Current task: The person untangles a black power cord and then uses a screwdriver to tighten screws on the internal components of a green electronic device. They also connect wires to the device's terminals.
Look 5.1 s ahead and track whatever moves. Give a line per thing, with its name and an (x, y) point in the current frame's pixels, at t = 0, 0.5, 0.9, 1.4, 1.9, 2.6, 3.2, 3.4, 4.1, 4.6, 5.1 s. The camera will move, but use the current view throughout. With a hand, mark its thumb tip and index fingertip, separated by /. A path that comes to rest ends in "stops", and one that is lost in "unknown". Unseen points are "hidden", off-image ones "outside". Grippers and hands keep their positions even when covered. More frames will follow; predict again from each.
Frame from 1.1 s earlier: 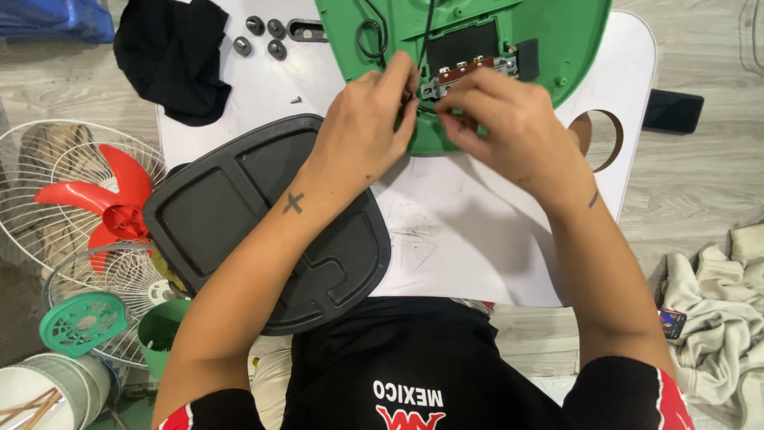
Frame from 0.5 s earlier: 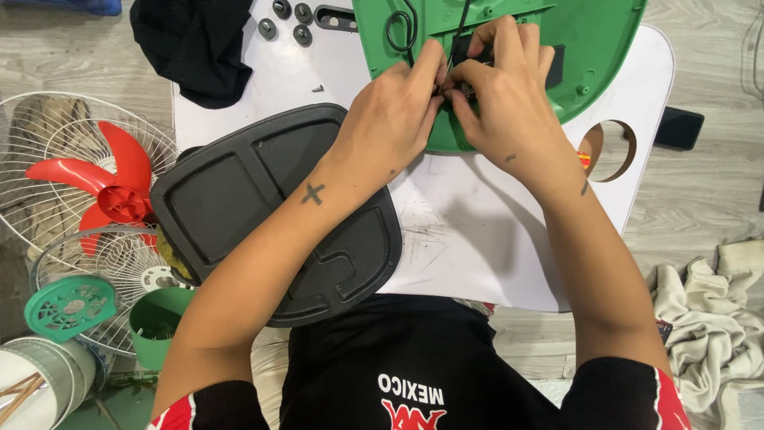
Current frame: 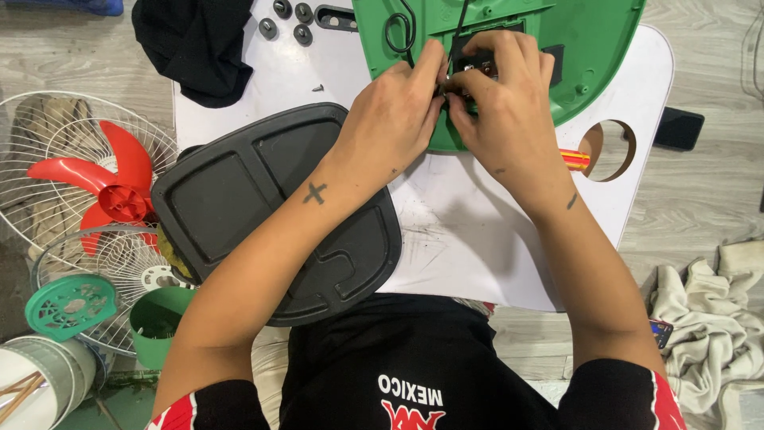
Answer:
black power cord: (452, 53) (450, 50) (429, 44) (429, 45) (427, 46) (424, 34) (427, 37) (427, 38) (433, 40) stops
left hand: (430, 100)/(436, 78) (432, 89)/(442, 89) (419, 84)/(436, 64) (425, 86)/(434, 73) (417, 83)/(436, 63) (421, 73)/(439, 57) (420, 73)/(439, 65) (422, 73)/(439, 63) (425, 79)/(444, 56) (425, 80)/(444, 58) (433, 77)/(452, 56)
right hand: (457, 92)/(458, 89) (508, 117)/(503, 111) (458, 81)/(472, 83) (456, 67)/(464, 83) (452, 82)/(469, 84) (448, 82)/(449, 70) (454, 86)/(456, 92) (458, 84)/(454, 87) (453, 86)/(461, 91) (459, 86)/(466, 94) (466, 83)/(469, 71)

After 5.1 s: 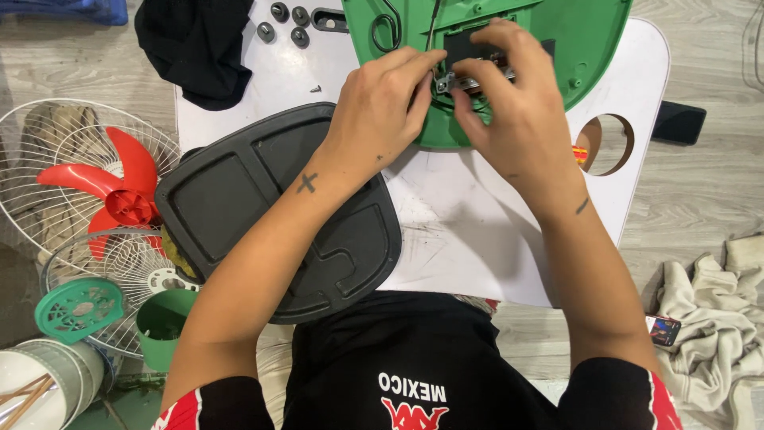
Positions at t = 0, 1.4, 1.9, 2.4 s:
black power cord: (429, 43) (447, 58) (446, 59) (452, 52)
left hand: (427, 75)/(445, 53) (425, 88)/(417, 109) (428, 92)/(421, 105) (414, 92)/(443, 64)
right hand: (459, 80)/(462, 68) (463, 104)/(454, 91) stops

